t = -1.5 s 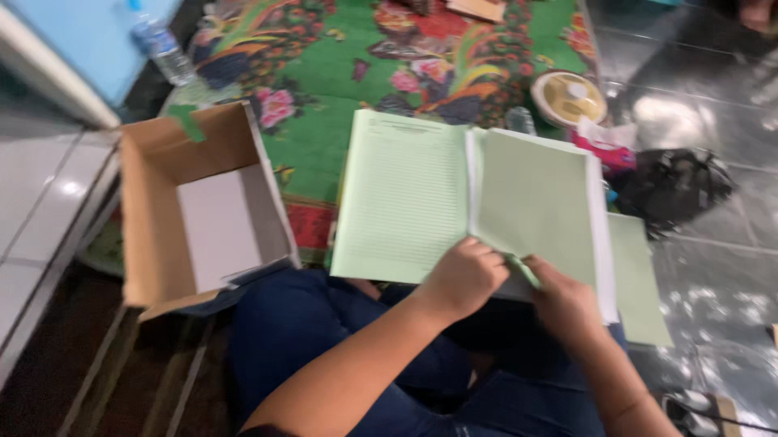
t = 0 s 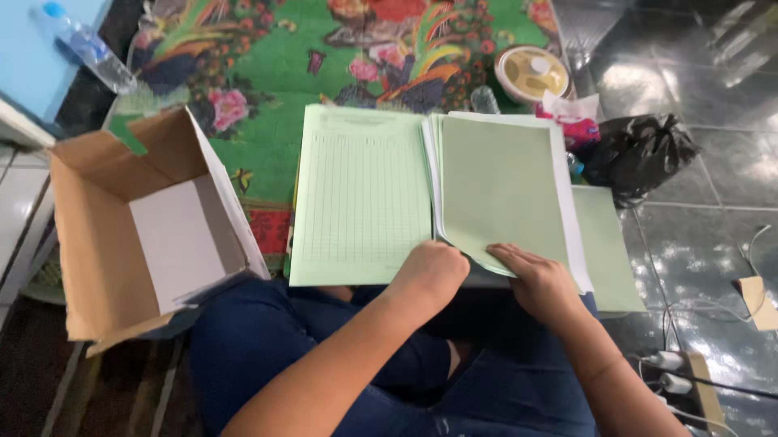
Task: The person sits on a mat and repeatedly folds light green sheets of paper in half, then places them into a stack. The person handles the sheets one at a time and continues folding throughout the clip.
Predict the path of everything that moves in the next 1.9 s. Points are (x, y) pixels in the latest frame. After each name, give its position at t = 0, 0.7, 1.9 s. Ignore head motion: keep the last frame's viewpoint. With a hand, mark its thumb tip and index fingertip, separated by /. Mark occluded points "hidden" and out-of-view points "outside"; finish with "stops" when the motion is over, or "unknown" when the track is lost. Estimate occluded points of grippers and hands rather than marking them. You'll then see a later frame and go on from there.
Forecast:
light green paper sheets: (502, 194) (361, 193) (364, 188)
left hand: (454, 276)/(451, 280) (311, 281)/(297, 288) (312, 227)/(321, 220)
right hand: (517, 279)/(490, 251) (360, 261)/(349, 255) (361, 251)/(368, 240)

